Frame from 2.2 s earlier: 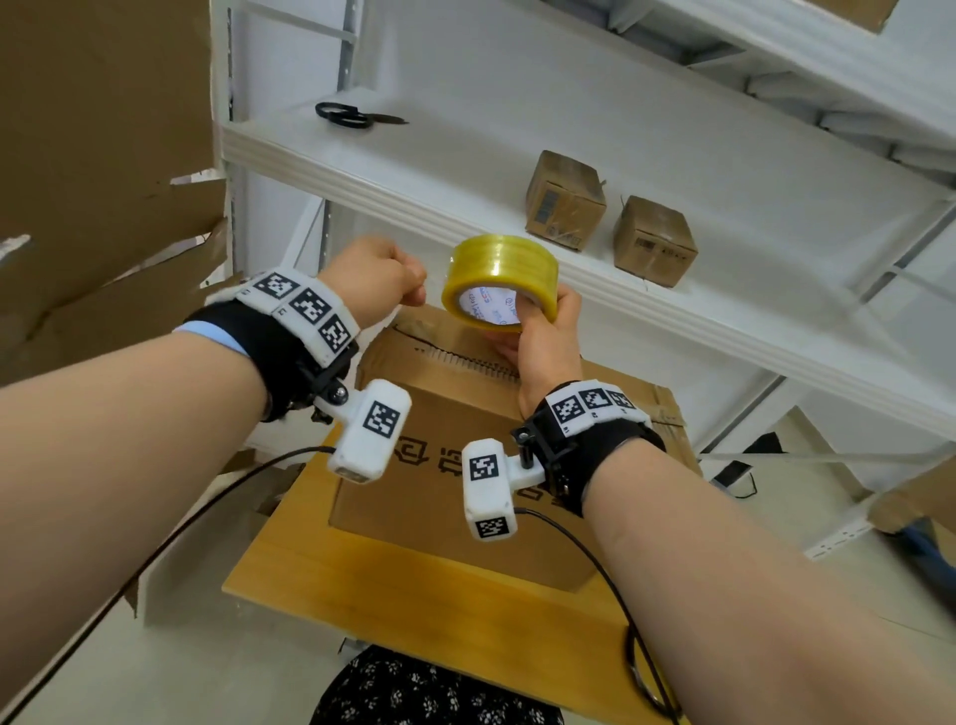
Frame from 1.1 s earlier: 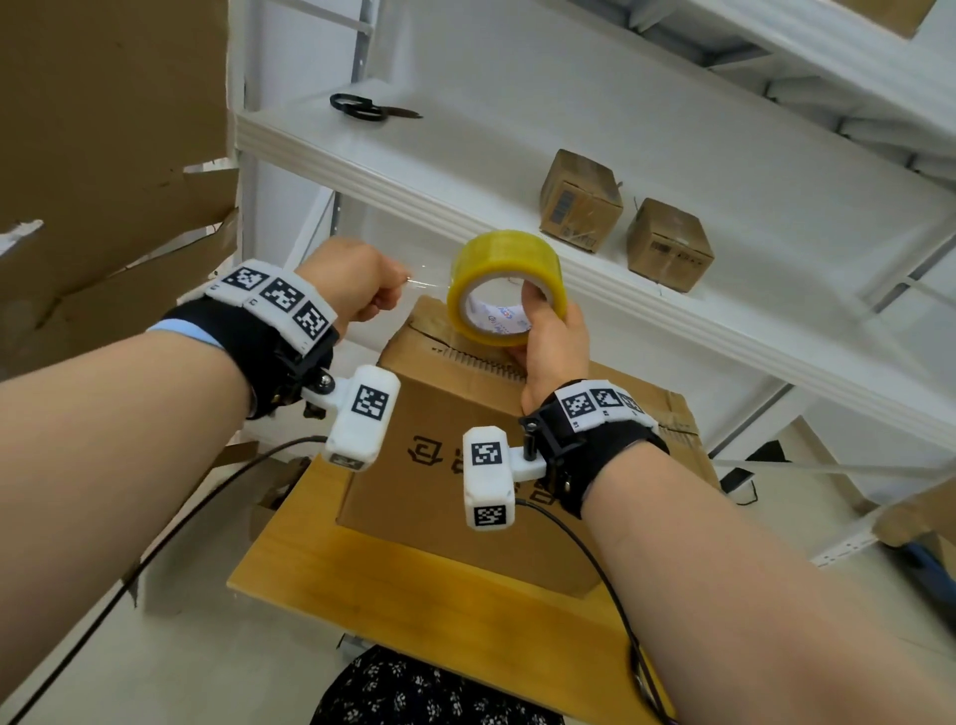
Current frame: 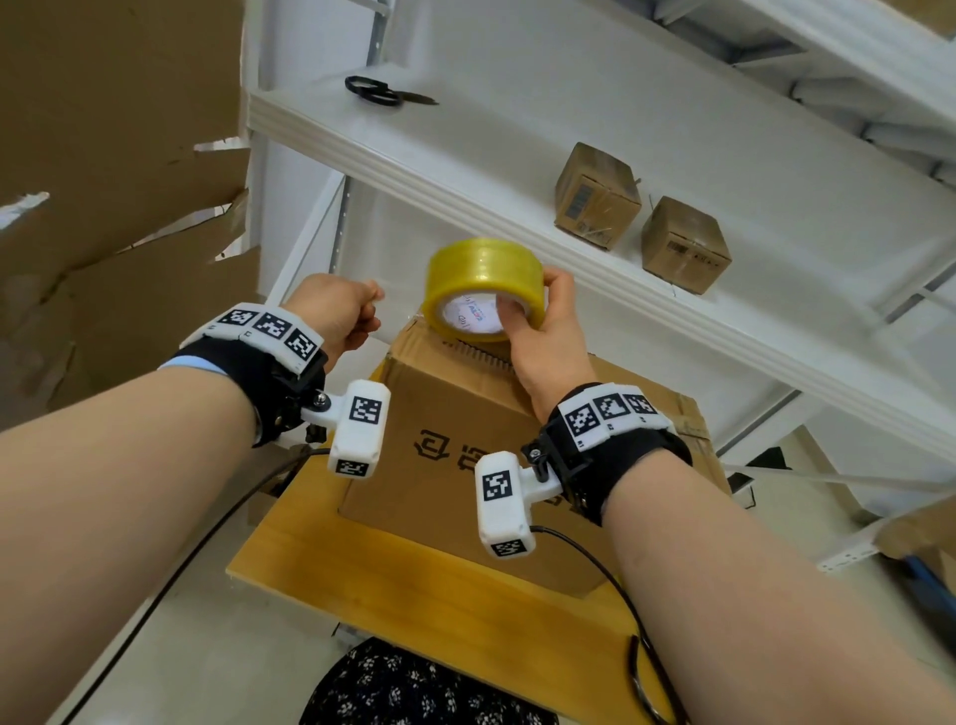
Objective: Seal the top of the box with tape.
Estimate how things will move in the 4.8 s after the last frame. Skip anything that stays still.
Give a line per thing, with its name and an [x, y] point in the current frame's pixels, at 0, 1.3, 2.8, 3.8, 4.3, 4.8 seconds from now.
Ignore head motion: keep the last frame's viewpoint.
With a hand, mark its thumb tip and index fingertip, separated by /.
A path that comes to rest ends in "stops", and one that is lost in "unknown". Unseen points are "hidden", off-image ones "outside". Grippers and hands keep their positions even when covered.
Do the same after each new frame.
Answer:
yellowish packing tape roll: [484, 288] [488, 251] [485, 282] [485, 286] [477, 274] [475, 276]
left hand: [370, 286]/[386, 296] [423, 258]/[419, 271] [359, 337]/[371, 333] [410, 275]/[415, 274] [465, 359]/[453, 292] [464, 362]/[447, 287]
right hand: [500, 289]/[519, 279] [509, 242]/[507, 252] [491, 269]/[512, 285] [490, 270]/[509, 285] [477, 252]/[502, 264] [481, 265]/[502, 263]

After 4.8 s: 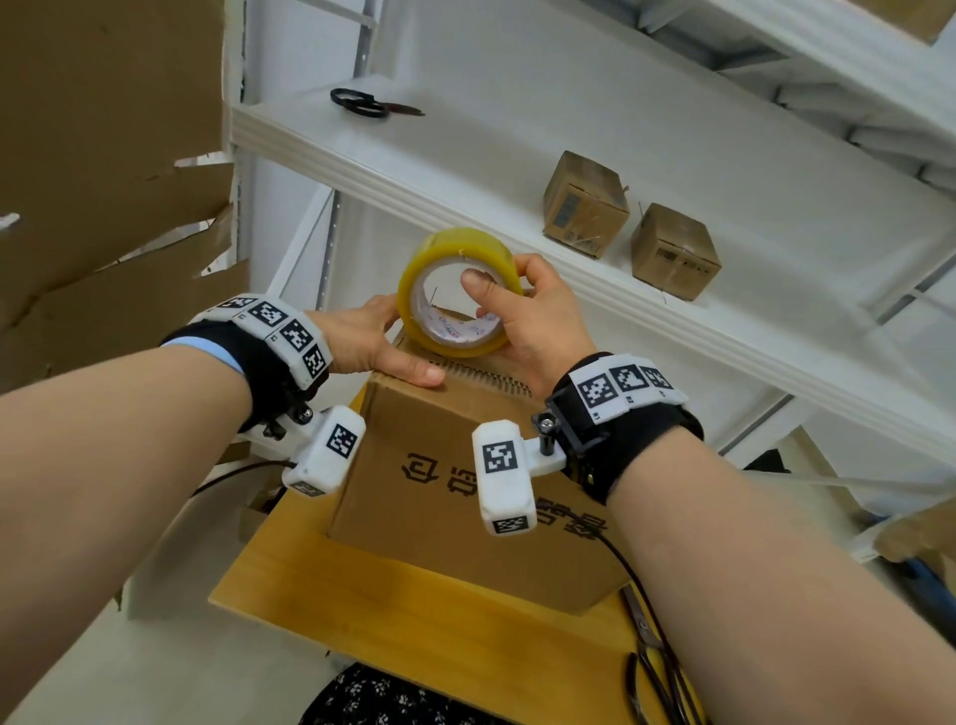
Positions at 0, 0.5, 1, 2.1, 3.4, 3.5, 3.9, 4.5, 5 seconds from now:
yellowish packing tape roll: [459, 292] [517, 322] [547, 340] [541, 341] [587, 360] [590, 363] [591, 366] [585, 360] [575, 366]
large printed cardboard box: [496, 471] [502, 469] [510, 469] [503, 470] [516, 476] [515, 476] [514, 476] [512, 475] [499, 486]
left hand: [448, 380]/[432, 301] [445, 381]/[445, 325] [456, 373]/[451, 327] [437, 340]/[446, 316] [515, 435]/[477, 329] [514, 436]/[478, 329] [527, 450]/[482, 327] [519, 460]/[487, 329] [495, 463]/[481, 329]
right hand: [464, 280]/[486, 278] [516, 320]/[533, 299] [551, 338]/[559, 304] [548, 359]/[573, 336] [613, 361]/[617, 342] [614, 364]/[619, 343] [596, 380]/[615, 370] [597, 374]/[594, 373] [583, 387]/[583, 386]

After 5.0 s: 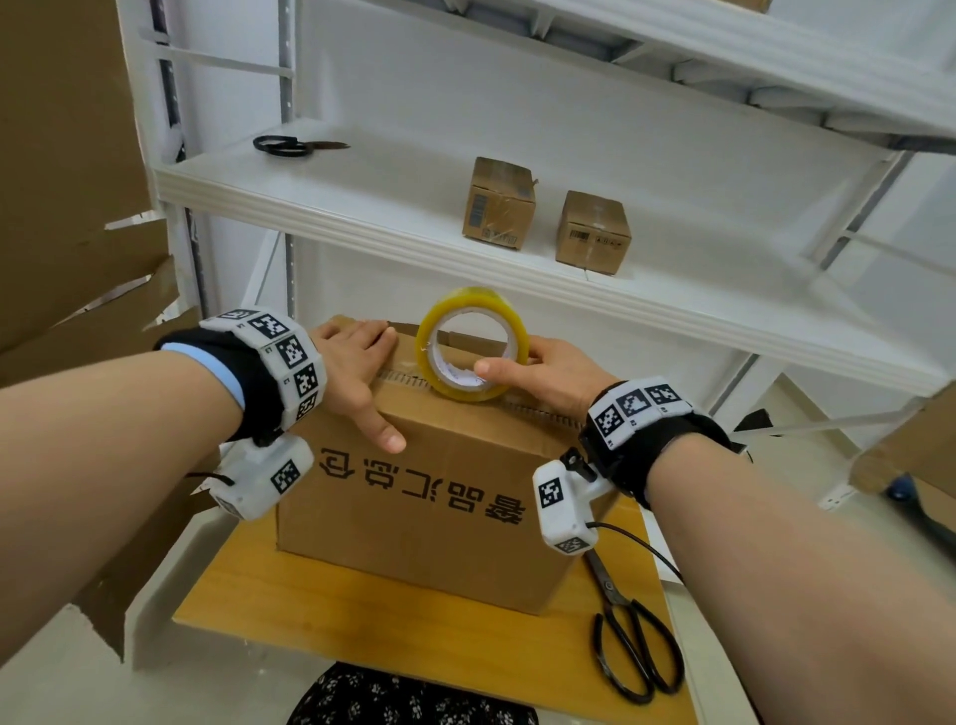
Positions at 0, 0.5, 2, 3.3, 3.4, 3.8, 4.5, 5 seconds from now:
yellowish packing tape roll: [472, 344] [467, 347] [499, 352] [493, 355] [493, 356] [503, 359] [539, 366] [540, 370]
left hand: [405, 443]/[393, 327] [404, 448]/[392, 326] [443, 463]/[423, 336] [462, 464]/[463, 357] [465, 461]/[461, 354] [468, 457]/[452, 341] [491, 374]/[453, 345] [457, 372]/[446, 340]
right hand: [475, 360]/[490, 362] [470, 379]/[484, 360] [515, 367]/[527, 355] [494, 398]/[510, 359] [496, 401]/[512, 361] [515, 397]/[527, 362] [563, 396]/[566, 366] [568, 402]/[567, 371]

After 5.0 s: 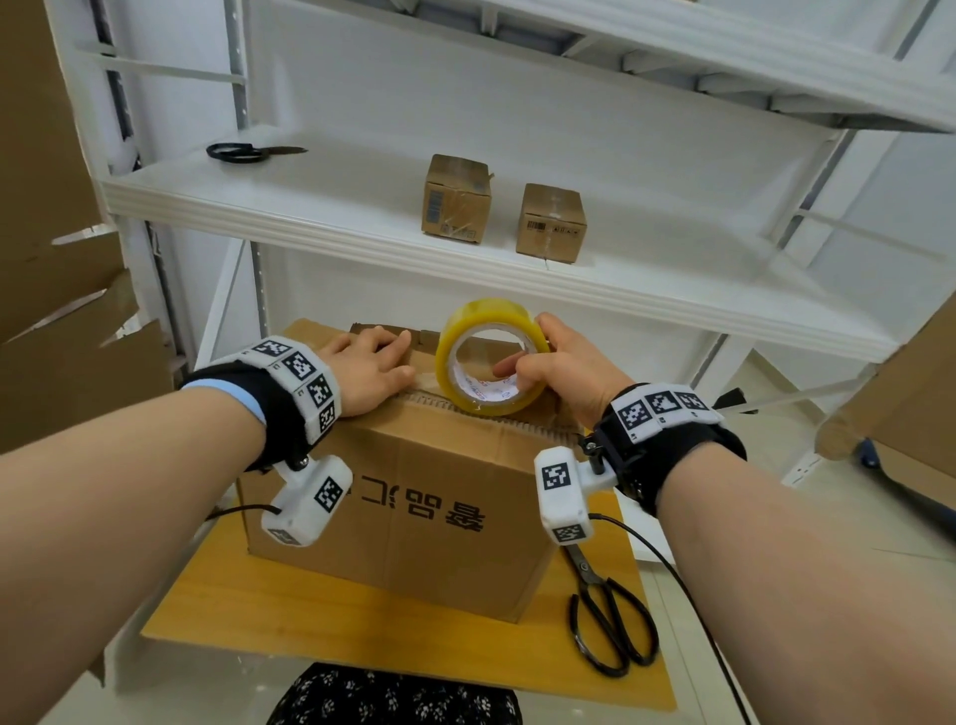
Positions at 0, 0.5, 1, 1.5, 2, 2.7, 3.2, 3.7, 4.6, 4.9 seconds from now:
yellowish packing tape roll: [491, 356] [481, 359] [492, 356] [491, 358] [536, 368] [527, 369] [554, 374] [535, 375] [528, 374] [548, 376]
left hand: [413, 363]/[402, 333] [417, 381]/[410, 339] [428, 460]/[425, 347] [438, 466]/[428, 353] [434, 469]/[428, 347] [486, 479]/[471, 372] [487, 478]/[470, 360] [469, 480]/[451, 358] [515, 490]/[497, 380] [515, 486]/[486, 366]
right hand: [520, 385]/[519, 355] [496, 381]/[501, 359] [502, 378]/[511, 362] [494, 394]/[506, 362] [553, 392]/[557, 372] [531, 398]/[542, 378] [568, 396]/[571, 382] [540, 402]/[543, 386] [523, 405]/[534, 389] [557, 410]/[559, 390]

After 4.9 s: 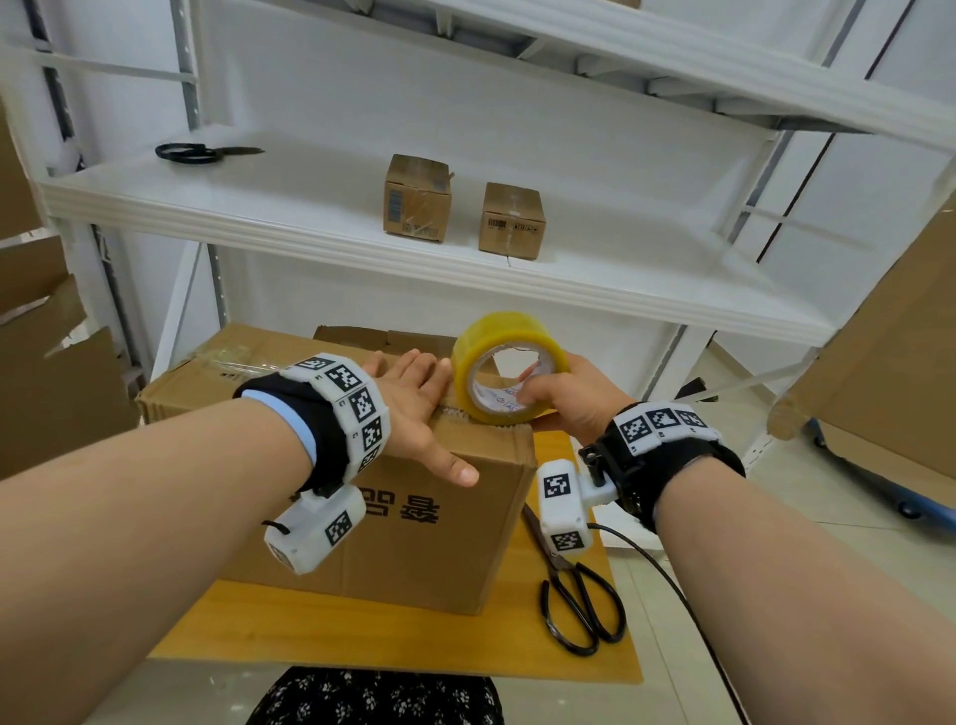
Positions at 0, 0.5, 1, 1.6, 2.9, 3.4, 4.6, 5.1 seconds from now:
yellowish packing tape roll: [508, 368] [508, 368] [516, 369] [516, 370] [549, 374] [560, 380] [581, 407] [574, 423]
left hand: [477, 474]/[448, 360] [501, 483]/[484, 382] [497, 479]/[466, 368] [517, 483]/[495, 384] [536, 489]/[491, 373] [534, 490]/[493, 373] [546, 498]/[510, 370] [546, 495]/[509, 370]
right hand: [518, 400]/[519, 381] [490, 398]/[495, 392] [518, 397]/[514, 384] [509, 392]/[507, 388] [544, 400]/[547, 386] [538, 406]/[535, 409] [558, 430]/[555, 441] [540, 443]/[532, 454]

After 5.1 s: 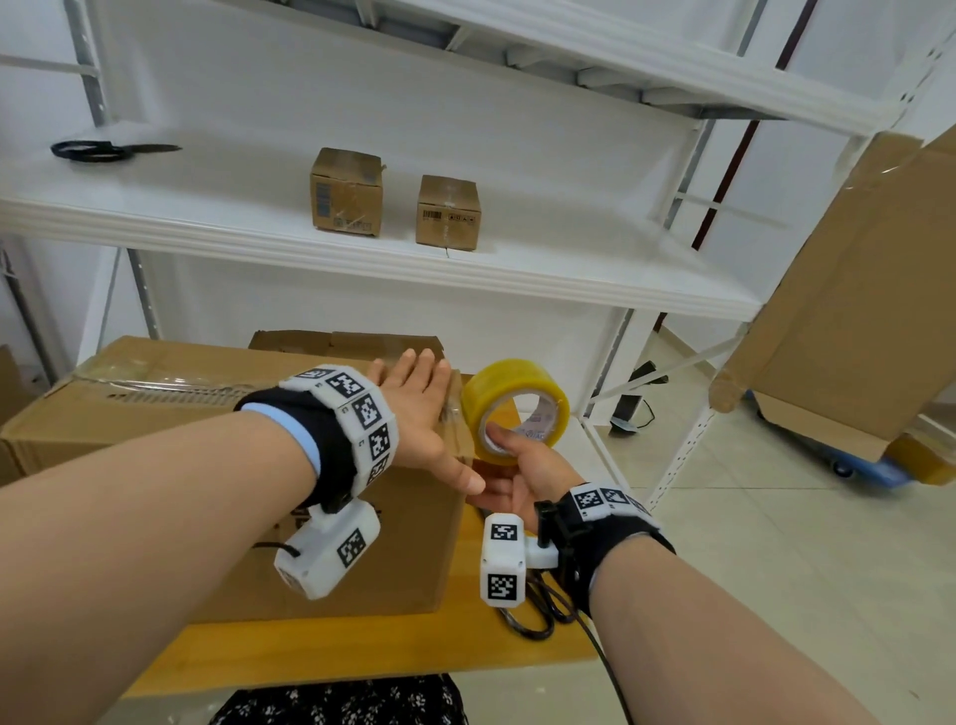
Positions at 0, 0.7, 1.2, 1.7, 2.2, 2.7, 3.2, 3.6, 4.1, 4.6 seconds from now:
yellowish packing tape roll: [514, 408] [514, 407] [513, 406] [511, 409] [508, 412] [508, 417] [514, 264] [430, 104] [238, 233] [181, 261]
large printed cardboard box: [263, 477] [260, 484] [262, 484] [255, 482] [249, 481] [248, 485] [307, 417] [324, 385] [269, 449] [247, 455]
left hand: [482, 481]/[444, 360] [405, 396]/[350, 335] [307, 374]/[213, 330] [435, 373]/[395, 327] [431, 389]/[384, 348] [435, 502]/[437, 365] [437, 355]/[425, 188] [381, 275]/[291, 78] [228, 381]/[222, 244] [134, 339]/[191, 305]
right hand: [480, 431]/[474, 444] [483, 427]/[480, 445] [483, 429]/[485, 443] [483, 430]/[483, 444] [480, 433]/[479, 440] [474, 435]/[471, 445] [476, 286]/[461, 311] [412, 136]/[428, 176] [222, 245]/[267, 274] [155, 328]/[220, 300]

